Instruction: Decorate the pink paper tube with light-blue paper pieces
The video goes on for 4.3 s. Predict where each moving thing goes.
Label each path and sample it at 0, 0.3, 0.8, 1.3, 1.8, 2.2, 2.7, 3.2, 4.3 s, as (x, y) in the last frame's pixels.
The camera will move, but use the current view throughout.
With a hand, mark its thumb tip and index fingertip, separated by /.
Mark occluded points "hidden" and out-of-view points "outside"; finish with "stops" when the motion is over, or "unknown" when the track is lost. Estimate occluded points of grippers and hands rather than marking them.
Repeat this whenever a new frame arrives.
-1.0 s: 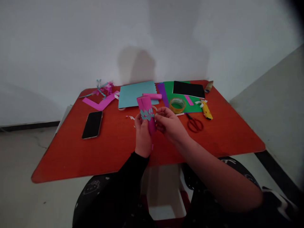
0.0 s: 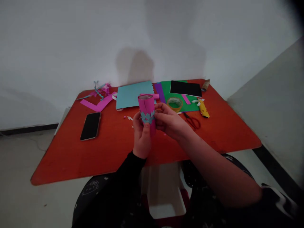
pink paper tube with light-blue decorations: (148, 115) (144, 114) (137, 111) (142, 113) (148, 112) (148, 113) (148, 113) (149, 113) hidden
small light-blue paper piece: hidden hidden (161, 119) (154, 115) (153, 115) (153, 116) (152, 116) (149, 118) hidden
left hand: (146, 122)/(143, 113) (141, 117)/(141, 113) (139, 113)/(142, 114) (143, 115)/(145, 114) (150, 115)/(152, 118) (147, 117)/(150, 116) (147, 118)/(150, 116) unknown
right hand: (153, 114)/(156, 110) (153, 109)/(158, 108) (161, 121)/(160, 118) (155, 116)/(160, 114) (153, 114)/(162, 110) (154, 115)/(161, 111) (152, 114)/(161, 111) (150, 117)/(156, 106) (155, 116)/(153, 113)

